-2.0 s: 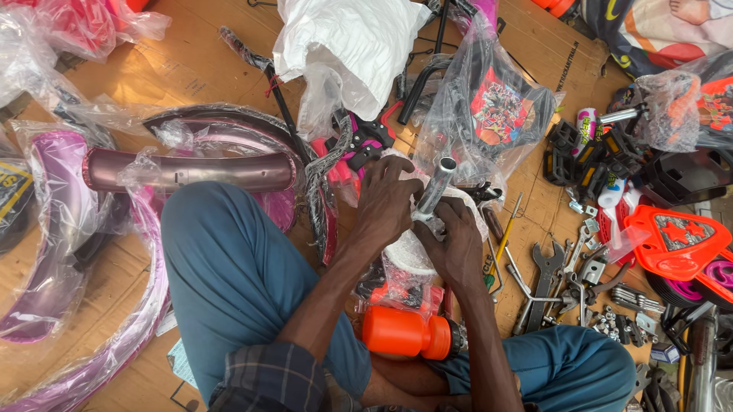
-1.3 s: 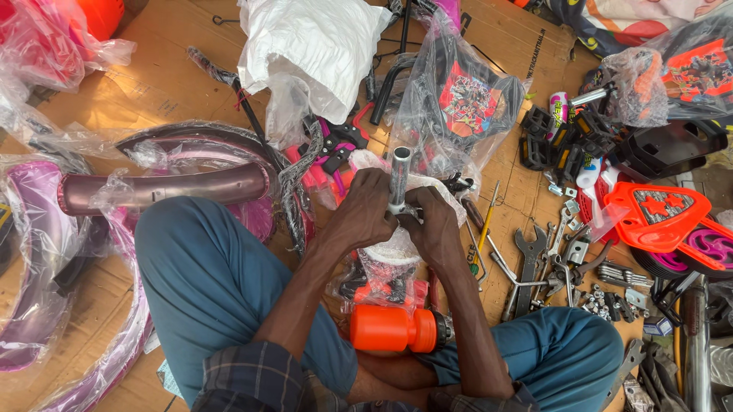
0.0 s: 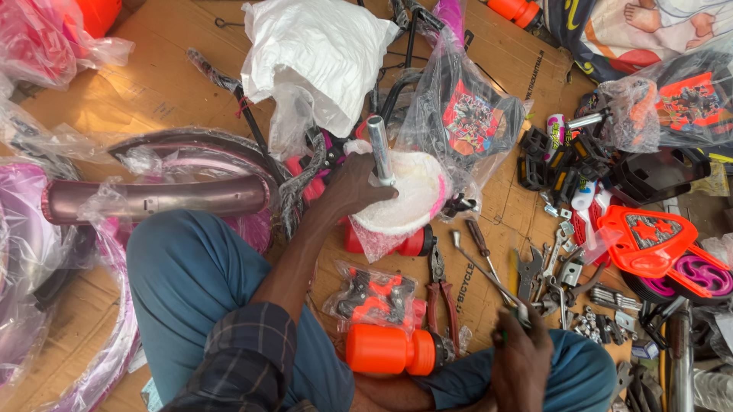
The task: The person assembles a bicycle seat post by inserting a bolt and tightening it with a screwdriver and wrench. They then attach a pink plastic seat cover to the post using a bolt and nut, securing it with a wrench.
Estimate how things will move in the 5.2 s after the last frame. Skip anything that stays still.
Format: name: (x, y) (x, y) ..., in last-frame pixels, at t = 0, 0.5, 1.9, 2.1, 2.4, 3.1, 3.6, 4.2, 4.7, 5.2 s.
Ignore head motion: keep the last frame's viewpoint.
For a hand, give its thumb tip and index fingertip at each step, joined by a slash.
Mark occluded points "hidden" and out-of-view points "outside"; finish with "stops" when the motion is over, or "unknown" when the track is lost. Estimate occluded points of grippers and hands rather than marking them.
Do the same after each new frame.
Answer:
yellow screwdriver with green handle: (512, 292) (666, 310) (442, 233) (447, 237) (442, 238) (432, 242) (430, 243) (433, 239) (430, 236) (428, 237)
right hand: (503, 312)/(513, 300) (627, 346)/(652, 330) (474, 289)/(471, 255) (484, 265)/(473, 268) (468, 280)/(471, 257) (465, 276)/(454, 278) (458, 278)/(449, 283) (446, 287)/(456, 269) (451, 280)/(457, 272) (453, 271)/(442, 281)

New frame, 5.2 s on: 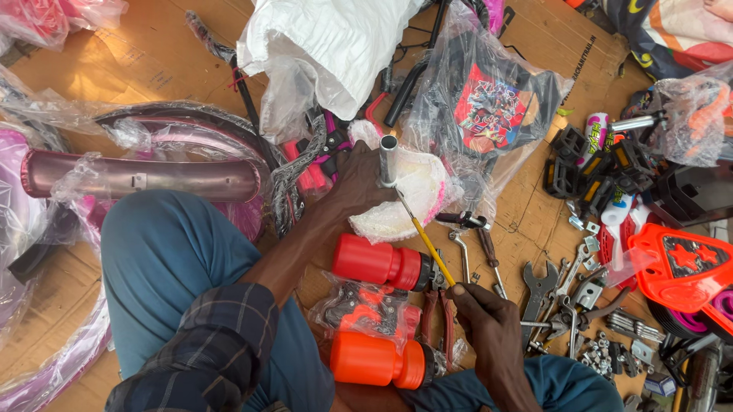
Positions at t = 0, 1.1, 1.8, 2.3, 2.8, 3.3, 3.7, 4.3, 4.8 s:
white and pink seat pad with metal post: (403, 191) (603, 207) (521, 152) (595, 171) (580, 219) (563, 230) (558, 229) (596, 163) (579, 128)
black and red printed saddle in plastic bag: (489, 109) (489, 109) (489, 109) (500, 189) (431, 177) (426, 188) (433, 204) (455, 209) (432, 171)
yellow screwdriver with green handle: (434, 254) (559, 381) stops
left hand: (397, 202)/(394, 172) (529, 246)/(577, 248) (483, 242)/(475, 216) (519, 180)/(520, 135) (670, 133)/(714, 89) (622, 199)/(654, 134) (631, 231)/(651, 162) (652, 122)/(561, 111) (658, 60)/(583, 45)
right hand: (459, 288)/(446, 296) (600, 211)/(606, 190) (545, 165)/(553, 143) (619, 141)/(634, 122) (699, 132)/(643, 110) (635, 137)/(592, 125) (622, 148)/(586, 135) (694, 112)/(661, 95) (724, 101)/(686, 74)

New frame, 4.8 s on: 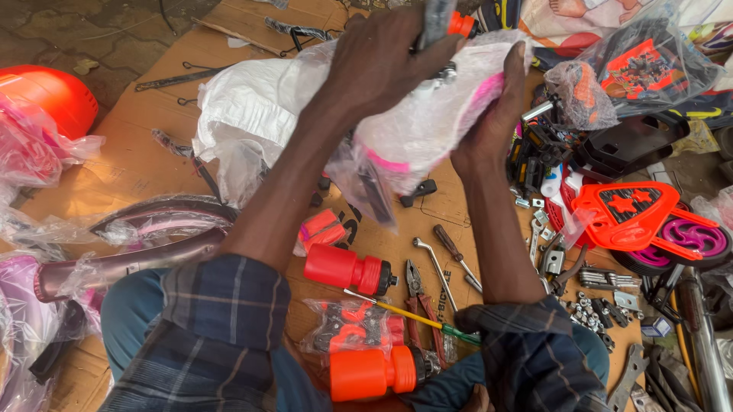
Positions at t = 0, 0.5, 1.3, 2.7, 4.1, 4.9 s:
white and pink seat pad with metal post: (435, 111) (417, 98) (422, 106) (411, 116) (413, 111) (408, 116)
black and red printed saddle in plastic bag: (364, 183) (350, 180) (356, 185) (346, 186) (353, 182) (347, 188)
silver offset ring wrench: (441, 277) (439, 261) (517, 121) (460, 95) (465, 71) (466, 94)
left hand: (454, 46)/(407, 51) (431, 20)/(403, 16) (439, 45)/(411, 41) (431, 45)/(397, 60) (428, 41)/(395, 54) (422, 47)/(388, 59)
right hand: (525, 60)/(496, 49) (433, 260)/(446, 254) (502, 119)/(502, 110) (450, 108)/(448, 108) (451, 88)/(449, 91) (456, 116)/(454, 114)

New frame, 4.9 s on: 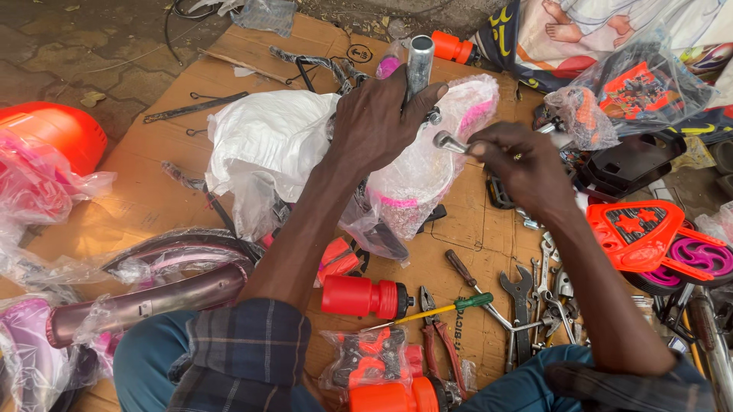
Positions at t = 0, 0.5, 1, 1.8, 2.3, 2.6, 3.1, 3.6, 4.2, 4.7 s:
silver offset ring wrench: (498, 147) (496, 135) (495, 129) (491, 134) (496, 123) (510, 113) (498, 133) (514, 77) (512, 94) (513, 73)
right hand: (473, 151)/(471, 148) (462, 137)/(459, 138) (459, 127)/(461, 126) (457, 134)/(457, 138) (467, 124)/(466, 122) (481, 133)/(473, 124) (463, 134)/(459, 135) (473, 114)/(471, 108) (467, 117)/(470, 116) (483, 118)/(472, 114)

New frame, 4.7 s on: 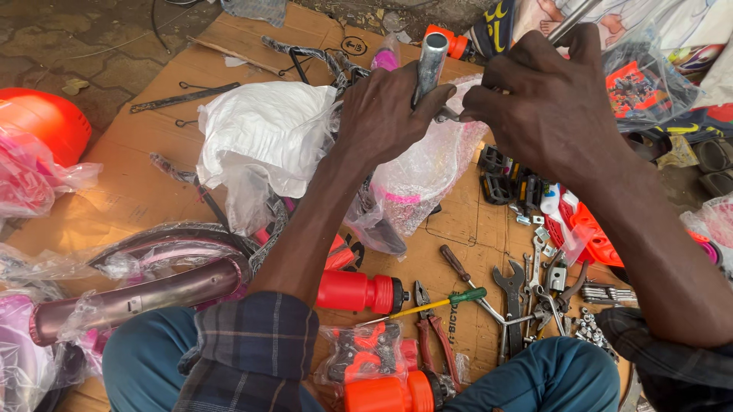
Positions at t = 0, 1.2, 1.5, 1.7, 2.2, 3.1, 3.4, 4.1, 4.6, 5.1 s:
silver offset ring wrench: (525, 66) (533, 81) (526, 58) (524, 90) (531, 61) (500, 133) (533, 67) (535, 94) (520, 132) (507, 128)
left hand: (449, 92)/(411, 98) (446, 92)/(411, 96) (449, 93)/(417, 100) (453, 91)/(419, 98) (454, 90)/(419, 95) (455, 97)/(419, 105) (455, 94)/(421, 100) (456, 94)/(422, 98) (461, 93)/(424, 98) (456, 88)/(429, 96)
right hand: (493, 112)/(482, 107) (488, 117)/(481, 111) (494, 104)/(483, 103) (492, 110)/(492, 108) (501, 109)/(496, 107) (476, 131)/(474, 137) (505, 115)/(493, 107) (501, 128)/(495, 118) (488, 132)/(486, 130) (479, 135)/(476, 138)

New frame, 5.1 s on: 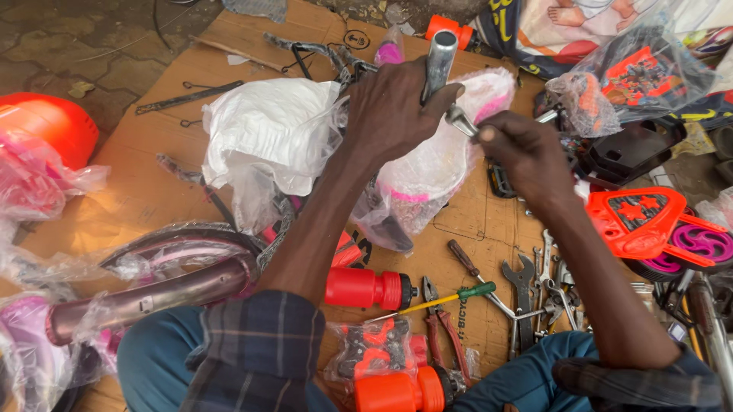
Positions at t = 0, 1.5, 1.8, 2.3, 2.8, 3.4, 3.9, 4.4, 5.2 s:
silver offset ring wrench: (506, 128) (540, 76) (531, 127) (522, 130) (508, 133) (551, 64) (547, 81) (509, 130) (536, 120)
left hand: (455, 88)/(428, 96) (461, 87)/(427, 92) (464, 90)/(428, 97) (465, 92)/(427, 96) stops
right hand: (478, 135)/(475, 138) (497, 102)/(498, 97) (494, 132)/(494, 128) (489, 133)/(485, 133) (486, 130)/(479, 134) (510, 110)/(500, 106) (507, 117)/(504, 115) (482, 134)/(478, 141) (502, 130)/(502, 126)

